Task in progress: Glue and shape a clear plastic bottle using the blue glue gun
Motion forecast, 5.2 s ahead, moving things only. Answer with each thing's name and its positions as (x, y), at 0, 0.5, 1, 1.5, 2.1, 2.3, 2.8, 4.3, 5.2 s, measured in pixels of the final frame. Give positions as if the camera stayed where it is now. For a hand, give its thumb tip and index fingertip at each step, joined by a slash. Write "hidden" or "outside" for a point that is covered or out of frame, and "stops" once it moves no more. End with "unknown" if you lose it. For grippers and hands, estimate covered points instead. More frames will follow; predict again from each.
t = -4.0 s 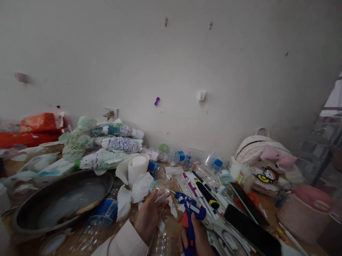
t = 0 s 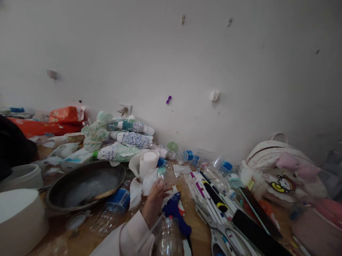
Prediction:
clear bottle top with green cap: (166, 178) (163, 183) (166, 185) (169, 187) (172, 190) stops
clear bottle with blue cap: (170, 238) (180, 219) (187, 205) (187, 205) (187, 208) (187, 209) (188, 211) (186, 213) (186, 215)
left hand: (166, 181)/(165, 180) (169, 185)/(166, 183) (168, 183)/(171, 183) (172, 189)/(175, 187) (172, 192)/(178, 189) (172, 191)/(180, 192) (173, 192)/(179, 192) (173, 190)/(177, 193) (175, 196)/(176, 190)

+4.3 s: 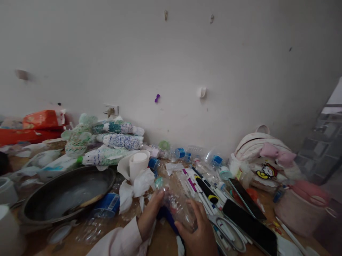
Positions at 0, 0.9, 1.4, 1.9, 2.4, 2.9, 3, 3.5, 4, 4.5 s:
clear bottle top with green cap: (163, 188) (163, 189) (164, 188) (165, 189) (165, 189) (168, 193) stops
clear bottle with blue cap: (180, 209) (181, 210) (182, 210) (183, 212) (183, 211) (182, 216) (182, 217) (183, 217) (183, 214) (178, 216)
left hand: (166, 188)/(170, 190) (168, 193)/(170, 188) (168, 197)/(173, 190) (168, 197)/(176, 188) (168, 196)/(175, 191) (169, 207)/(177, 195) (169, 209)/(178, 197) (169, 207)/(178, 196) (168, 206)/(176, 195) (169, 201)/(175, 196)
right hand: (181, 219)/(183, 200) (180, 223)/(186, 201) (183, 225)/(188, 202) (184, 224)/(188, 201) (181, 227)/(187, 201) (181, 233)/(187, 201) (179, 233)/(187, 201) (179, 231)/(188, 202) (181, 225)/(185, 204) (176, 229)/(184, 202)

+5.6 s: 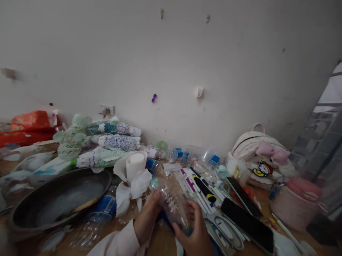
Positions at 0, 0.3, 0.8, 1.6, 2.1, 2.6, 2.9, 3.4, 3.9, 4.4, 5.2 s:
clear bottle top with green cap: (159, 188) (159, 189) (163, 192) stops
clear bottle with blue cap: (175, 208) (174, 207) (177, 214) (178, 218) (178, 218) (176, 216) (177, 215) (178, 216) stops
left hand: (161, 188)/(168, 189) (161, 188)/(167, 189) (164, 196)/(171, 191) (167, 201)/(172, 195) (167, 201)/(170, 196) (166, 197)/(171, 194) (166, 196)/(171, 192) (166, 197)/(171, 194) (168, 208)/(172, 193) (172, 209)/(171, 193) (173, 208)/(171, 187)
right hand: (178, 222)/(186, 202) (179, 222)/(185, 202) (178, 229)/(184, 201) (177, 237)/(183, 201) (178, 236)/(182, 202) (173, 232)/(182, 201) (176, 228)/(183, 199) (178, 231)/(181, 202) (177, 230)/(181, 202) (177, 231)/(180, 203) (175, 231)/(176, 205)

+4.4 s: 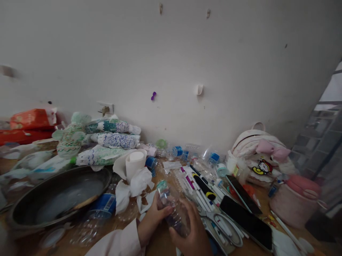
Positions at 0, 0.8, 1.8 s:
left hand: (171, 206)/(171, 191) (172, 205)/(170, 185) (173, 198)/(169, 183)

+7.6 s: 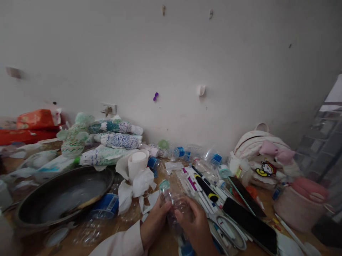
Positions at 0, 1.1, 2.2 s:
right hand: (177, 209)/(175, 201) (175, 204)/(170, 196) (173, 199)/(168, 196)

